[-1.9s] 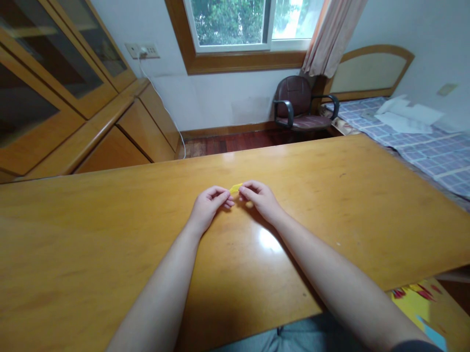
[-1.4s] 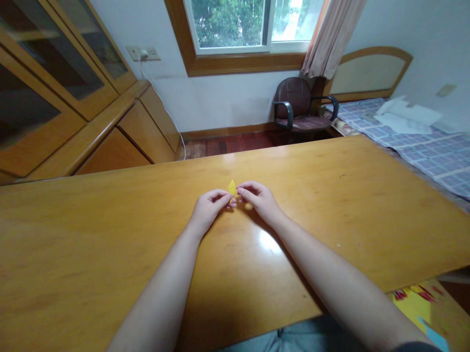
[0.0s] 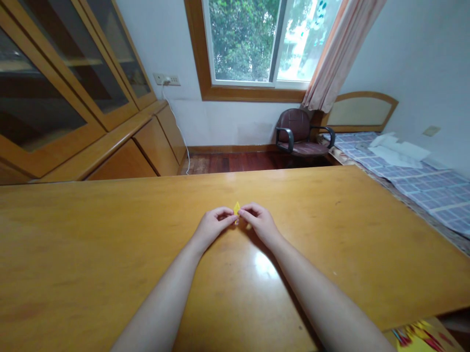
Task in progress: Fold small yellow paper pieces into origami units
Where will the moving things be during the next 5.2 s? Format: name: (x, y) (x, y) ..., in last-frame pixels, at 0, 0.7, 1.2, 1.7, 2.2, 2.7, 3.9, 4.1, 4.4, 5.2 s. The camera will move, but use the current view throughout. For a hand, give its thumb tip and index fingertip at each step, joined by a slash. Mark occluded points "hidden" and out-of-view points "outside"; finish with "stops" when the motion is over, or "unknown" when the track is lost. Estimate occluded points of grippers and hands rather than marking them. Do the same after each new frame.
left hand: (238, 218)/(236, 218) (238, 217)/(237, 218) (238, 217)/(237, 217) (239, 218)/(238, 216) (237, 217)/(230, 211) (237, 217)/(231, 213) (237, 218)/(232, 217) (236, 219)/(232, 217) (236, 218)/(234, 217) (235, 217)/(233, 213)

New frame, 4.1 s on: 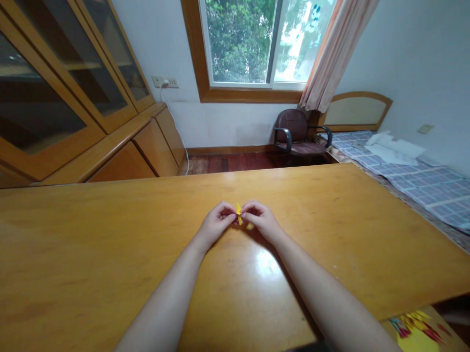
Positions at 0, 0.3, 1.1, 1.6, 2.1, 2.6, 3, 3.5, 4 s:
right hand: (243, 216)/(243, 215) (242, 216)/(243, 214) (242, 213)/(243, 215) (241, 215)/(243, 213) (240, 215)/(243, 210) (240, 214)/(243, 207) (241, 213)/(244, 206) (242, 212)/(246, 204) (240, 213)/(242, 215)

